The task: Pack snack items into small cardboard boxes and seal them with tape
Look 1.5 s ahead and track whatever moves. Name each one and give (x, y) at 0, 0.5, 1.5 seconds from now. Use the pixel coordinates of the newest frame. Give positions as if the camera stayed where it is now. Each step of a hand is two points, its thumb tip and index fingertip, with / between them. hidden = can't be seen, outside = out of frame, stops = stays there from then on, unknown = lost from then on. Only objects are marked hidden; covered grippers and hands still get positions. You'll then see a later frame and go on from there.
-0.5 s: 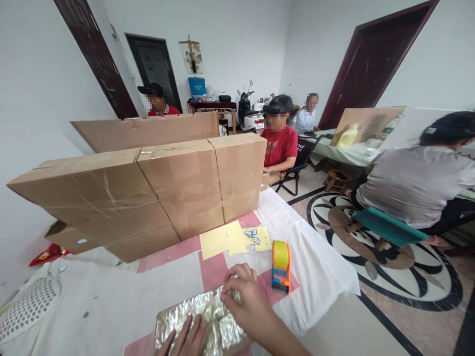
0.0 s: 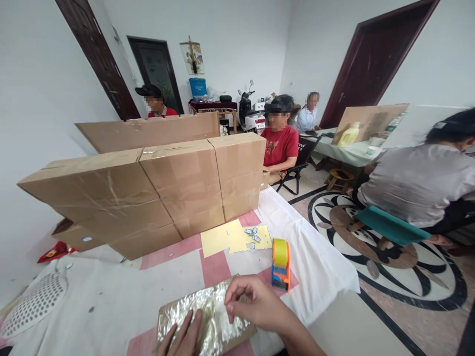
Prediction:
right hand: (221, 312)/(226, 307) outside/(210, 341) (212, 311)/(211, 316)

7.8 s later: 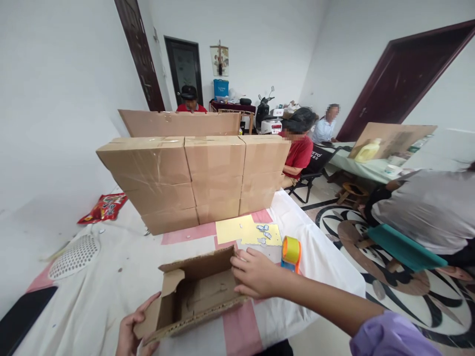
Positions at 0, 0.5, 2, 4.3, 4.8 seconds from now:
small cardboard box with taped flaps: (197, 291) (208, 290) stops
red snack packet: (103, 209) (103, 209) (103, 209) (73, 192) (165, 240)
left hand: (156, 333)/(147, 322) (162, 332)/(174, 298) (120, 322)/(139, 287) (21, 185)/(24, 185) (106, 250)/(112, 239)
right hand: (234, 296)/(235, 275) (244, 278)/(236, 263) (270, 276)/(264, 254) (259, 249)/(261, 245) (189, 292)/(179, 250)

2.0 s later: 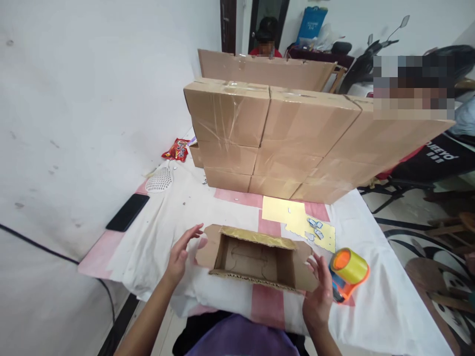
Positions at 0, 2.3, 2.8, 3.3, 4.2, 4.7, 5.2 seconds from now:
small cardboard box with taped flaps: (254, 259) (254, 259) (254, 259) (253, 263) (251, 258) (248, 252) (256, 242)
red snack packet: (177, 150) (166, 130) (253, 222) (258, 259) (239, 247) (252, 251) (252, 251)
left hand: (185, 248)/(198, 227) (135, 112)/(137, 113) (211, 226)/(211, 207) (227, 291)/(235, 279) (215, 274)/(198, 242) (222, 284)/(205, 240) (230, 279)/(228, 248)
right hand: (322, 287)/(319, 259) (324, 257)/(325, 252) (272, 299)/(258, 234) (286, 288)/(276, 273) (265, 256)/(256, 257) (282, 264)/(272, 254) (283, 237)/(277, 217)

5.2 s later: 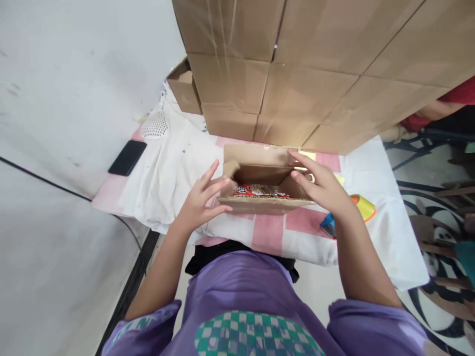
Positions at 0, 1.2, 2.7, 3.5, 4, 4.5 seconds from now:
small cardboard box with taped flaps: (261, 182) (260, 191) (256, 190) (255, 193) stops
orange and blue tape dispenser with yellow roll: (355, 213) (355, 213) (360, 226) (357, 228) (354, 228) (346, 245)
left hand: (233, 210)/(230, 180) (230, 197)/(239, 192) (246, 201)/(253, 184) (249, 203)/(254, 188) (250, 204)/(253, 188) (266, 231)/(266, 218)
right hand: (292, 173)/(288, 153) (298, 182)/(305, 161) (365, 212)/(357, 210) (364, 219)/(350, 211) (360, 220)/(348, 215) (370, 240)/(336, 228)

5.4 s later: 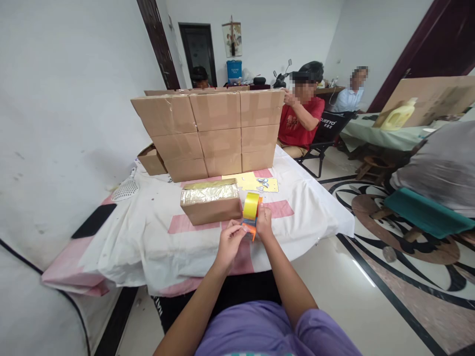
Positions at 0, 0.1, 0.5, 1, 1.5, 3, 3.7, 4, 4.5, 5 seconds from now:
small cardboard box with taped flaps: (211, 201) (211, 201) (211, 201) (211, 201) (211, 201) (211, 201) (212, 202) (214, 201) (214, 202) (281, 150)
orange and blue tape dispenser with yellow roll: (251, 215) (251, 211) (259, 203) (279, 248) (257, 246) (270, 193) stops
left hand: (247, 226)/(250, 231) (247, 230)/(250, 236) (247, 239)/(247, 248) (223, 239)/(224, 241) (262, 254)/(243, 210) (212, 220)/(205, 212) (205, 209)/(204, 197) (212, 213)/(215, 203) (215, 218)/(208, 200) (218, 224)/(220, 210)
right hand: (258, 201)/(254, 216) (263, 196)/(256, 210) (272, 186)/(261, 194) (296, 224)/(286, 248) (268, 229)/(252, 234) (218, 197)/(221, 202) (208, 181)/(212, 184) (213, 184)/(219, 178) (228, 213)/(231, 183) (283, 174)/(309, 158)

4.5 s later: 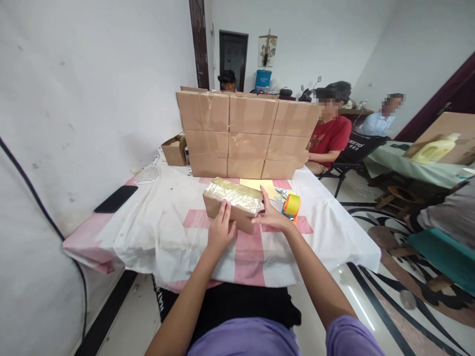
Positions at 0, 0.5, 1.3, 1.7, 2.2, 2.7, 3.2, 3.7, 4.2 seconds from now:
small cardboard box with taped flaps: (233, 204) (314, 164) (229, 197) (222, 209) (224, 206) (239, 183) stops
small blue and white label sticker: hidden hidden hidden hidden (289, 185) (278, 169) (272, 170) stops
left hand: (233, 220)/(230, 202) (234, 227)/(238, 214) (216, 202)/(204, 196) (213, 211)/(204, 210) (205, 203)/(200, 203) (270, 164)/(269, 167) (272, 166)/(271, 173) (271, 172)/(270, 173) (271, 170)/(271, 174)
right hand: (251, 219)/(255, 189) (315, 190)/(346, 178) (259, 214)/(262, 181) (287, 184)/(284, 182) (290, 184)/(289, 185) (281, 168)/(281, 167) (275, 169)/(276, 169) stops

